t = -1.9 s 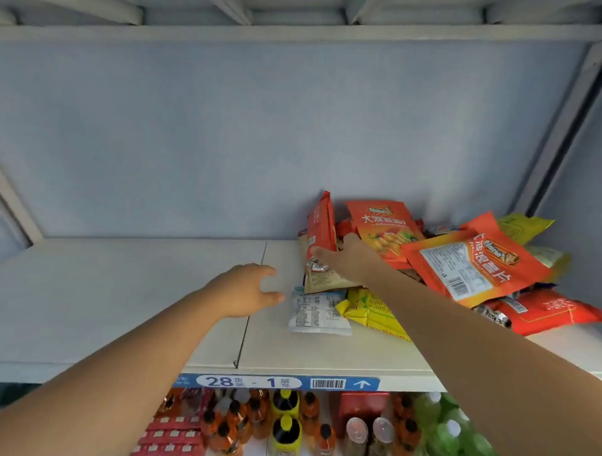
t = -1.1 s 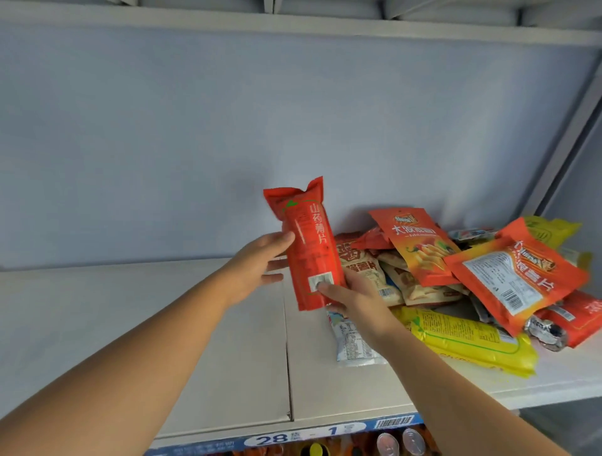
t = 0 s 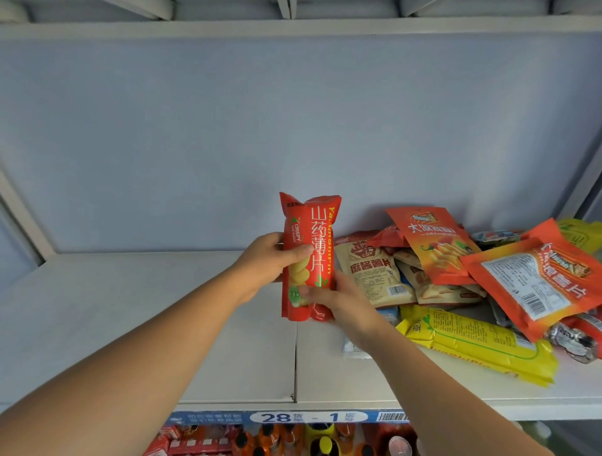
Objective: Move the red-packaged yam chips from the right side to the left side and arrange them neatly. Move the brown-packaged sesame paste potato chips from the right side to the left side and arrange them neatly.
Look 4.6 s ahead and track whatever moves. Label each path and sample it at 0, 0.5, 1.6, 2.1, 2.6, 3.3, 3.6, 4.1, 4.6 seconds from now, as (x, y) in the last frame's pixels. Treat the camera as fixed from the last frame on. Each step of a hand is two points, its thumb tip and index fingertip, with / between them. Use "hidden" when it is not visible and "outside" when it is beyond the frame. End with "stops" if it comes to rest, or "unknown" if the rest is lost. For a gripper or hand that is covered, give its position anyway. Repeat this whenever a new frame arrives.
red yam chips pack: (309, 257) (221, 266) (48, 274) (52, 263) stops
brown sesame paste chips bag: (371, 271) (371, 271) (371, 271) (371, 271) (371, 271) (371, 271) (361, 259) (357, 243) (337, 243)
left hand: (315, 248)/(306, 242) (210, 257)/(207, 258) outside outside/(3, 262) (115, 279)/(125, 260) (326, 293)/(323, 280) (331, 284)/(328, 276) (328, 254)/(328, 253) (325, 234)/(325, 233)
right hand: (296, 293)/(306, 270) (202, 305)/(217, 287) outside/(23, 286) (32, 273)/(76, 265) (153, 281)/(178, 266) (349, 291)/(377, 274) (351, 287)/(378, 265) (363, 257)/(366, 253) (329, 263)/(326, 262)

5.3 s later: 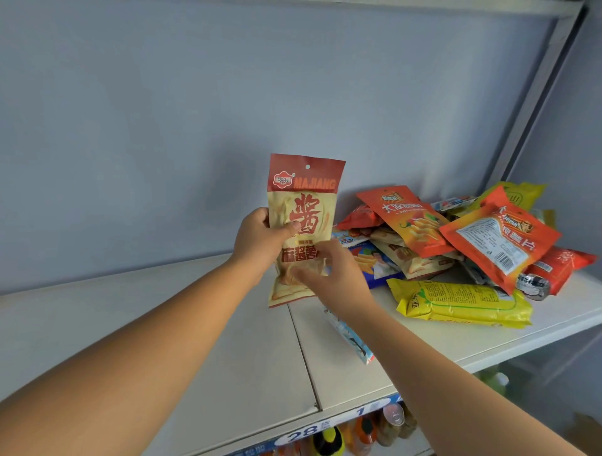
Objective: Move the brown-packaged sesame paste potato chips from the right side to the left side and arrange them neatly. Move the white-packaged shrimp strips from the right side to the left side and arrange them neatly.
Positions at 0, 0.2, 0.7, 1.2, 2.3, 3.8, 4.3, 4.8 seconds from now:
brown sesame paste chips bag: (303, 228) (325, 235) (296, 249) (179, 286) (4, 311) hidden (5, 307) (5, 307)
white shrimp strips packet: (351, 337) (351, 337) (351, 337) (351, 337) hidden (344, 307) (320, 274) (279, 272)
left hand: (300, 222)/(290, 220) (320, 216)/(310, 218) (292, 239)/(287, 238) (167, 274)/(161, 276) outside (347, 297)/(342, 304) (296, 232)/(301, 252) (268, 264)/(261, 267)
right hand: (291, 267)/(311, 248) (297, 261)/(310, 245) (294, 292)/(291, 281) (194, 328)/(199, 321) outside/(33, 324) (326, 321)/(351, 290) (325, 274)/(319, 272) (292, 264)/(282, 274)

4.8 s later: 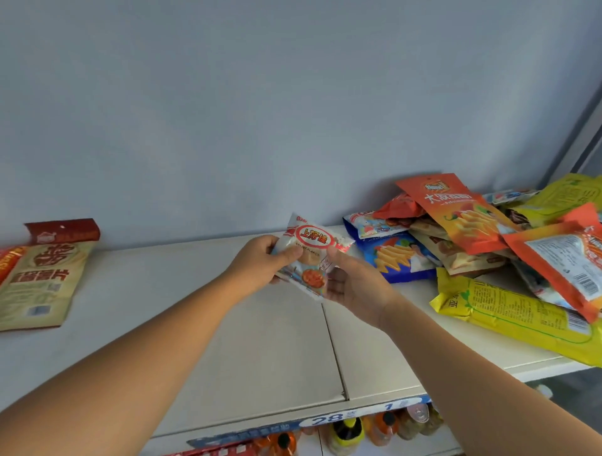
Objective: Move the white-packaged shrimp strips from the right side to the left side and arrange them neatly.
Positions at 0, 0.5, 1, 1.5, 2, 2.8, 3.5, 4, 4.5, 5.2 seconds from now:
white shrimp strips packet: (311, 257) (187, 273) (111, 254) (122, 250) stops
white shrimp strips packet: (374, 225) (374, 225) (374, 225) (374, 225) (374, 225) (349, 212) (311, 211) (247, 259) (136, 292) (110, 292)
left hand: (301, 248)/(293, 251) (175, 266)/(167, 277) (51, 279)/(51, 280) (99, 258)/(99, 263) (287, 256)/(289, 261) (326, 230)/(317, 220) (309, 233)/(307, 216) (231, 253)/(224, 248) (76, 297)/(70, 287) (133, 286)/(140, 276)
right hand: (326, 250)/(314, 259) (193, 277)/(189, 278) (120, 251)/(124, 258) (144, 249)/(170, 238) (328, 252)/(343, 237) (362, 201)/(360, 214) (298, 210)/(300, 213) (248, 264)/(252, 263) (119, 293)/(147, 281) (181, 284)/(197, 279)

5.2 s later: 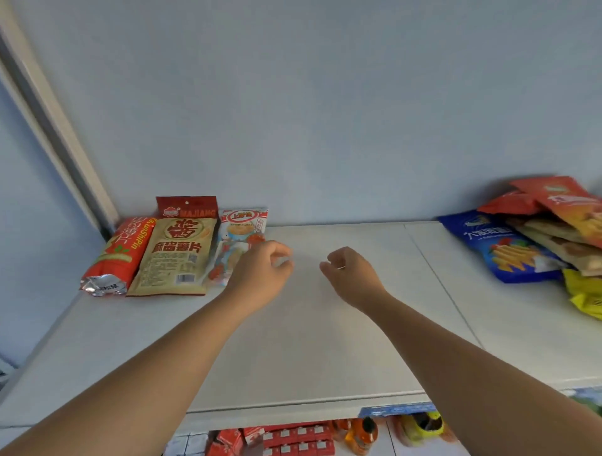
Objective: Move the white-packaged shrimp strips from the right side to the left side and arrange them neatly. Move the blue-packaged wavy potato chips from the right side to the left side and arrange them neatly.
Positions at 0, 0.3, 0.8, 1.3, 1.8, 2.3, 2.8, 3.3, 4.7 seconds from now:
blue wavy chips bag: (500, 247) (500, 247) (504, 243) (485, 226) (454, 217) (490, 203) (457, 229) (372, 245) (287, 247)
left hand: (290, 259)/(290, 251) (403, 266)/(401, 258) (496, 264)/(495, 261) (470, 226)/(453, 239) (464, 216)/(451, 213) (509, 204)/(494, 206) (464, 220)/(452, 222) (376, 231)/(368, 239) (428, 266)/(426, 252)
right hand: (323, 262)/(330, 259) (445, 275)/(449, 267) (502, 276)/(515, 261) (569, 219)/(564, 228) (521, 250)/(519, 259) (473, 246)/(486, 224) (484, 253)/(471, 248) (408, 253)/(398, 262) (468, 274)/(479, 260)

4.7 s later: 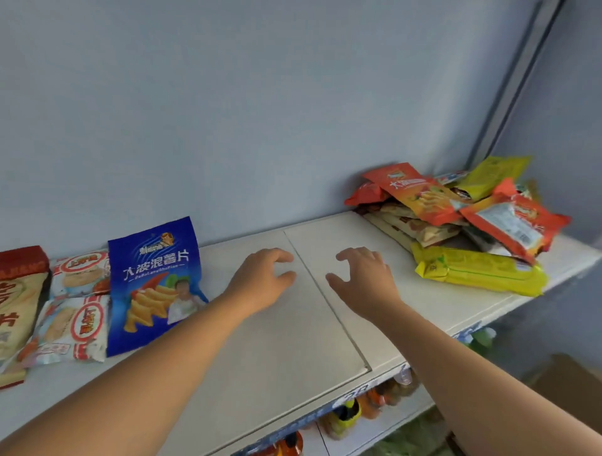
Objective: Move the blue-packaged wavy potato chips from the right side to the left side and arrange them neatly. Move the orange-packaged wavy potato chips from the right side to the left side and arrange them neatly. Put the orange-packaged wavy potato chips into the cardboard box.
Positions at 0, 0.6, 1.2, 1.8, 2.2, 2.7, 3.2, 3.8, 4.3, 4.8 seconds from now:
orange wavy chips bag: (417, 192) (417, 191) (408, 167) (371, 210) (357, 211) (282, 256) (226, 267) (216, 272) stops
orange wavy chips bag: (513, 221) (513, 221) (513, 221) (513, 221) (513, 221) (513, 221) (513, 221) (513, 221) (536, 214) (529, 225)
left hand: (293, 272)/(292, 258) (389, 250)/(385, 241) (395, 186)/(392, 195) (389, 197)/(379, 193) (367, 208)/(338, 188) (284, 241)/(262, 245) (206, 273)/(207, 267) (319, 250)/(318, 239) (442, 249)/(437, 238) (514, 233)/(504, 223)
right hand: (329, 271)/(339, 254) (426, 219)/(426, 196) (470, 182)/(456, 180) (386, 242)/(389, 212) (383, 233)/(374, 221) (312, 277)/(304, 271) (250, 263)/(261, 245) (342, 248)/(344, 228) (493, 224)/(497, 211) (543, 231)/(539, 250)

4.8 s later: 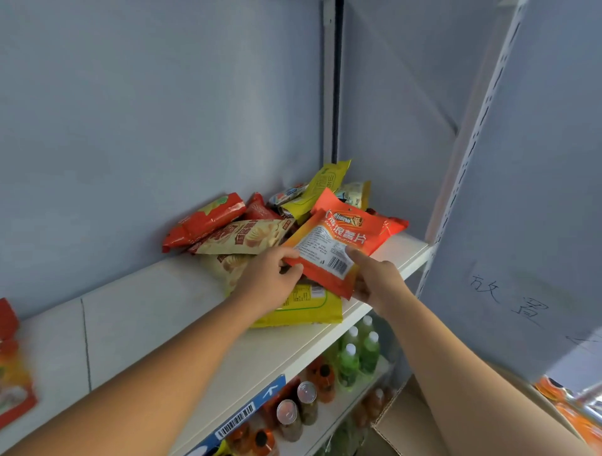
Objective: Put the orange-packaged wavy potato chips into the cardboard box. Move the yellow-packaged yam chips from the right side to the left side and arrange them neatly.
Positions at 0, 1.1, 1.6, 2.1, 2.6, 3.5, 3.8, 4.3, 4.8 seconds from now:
orange wavy chips bag: (337, 242) (224, 222) (159, 228) (193, 220) (419, 254) (449, 425) (415, 435) stops
left hand: (302, 263)/(300, 250) (225, 225)/(224, 224) (115, 241)/(96, 230) (159, 242)/(160, 240) (391, 261)/(386, 268) (409, 396)/(404, 388) (407, 392)/(402, 383) (426, 314)/(425, 303) (284, 267)/(282, 250)
right hand: (343, 249)/(349, 268) (262, 246)/(276, 226) (155, 265)/(149, 255) (190, 260)/(195, 250) (413, 290)/(417, 288) (451, 435)/(467, 452) (453, 441)/outside (430, 339)/(449, 335) (297, 315)/(305, 270)

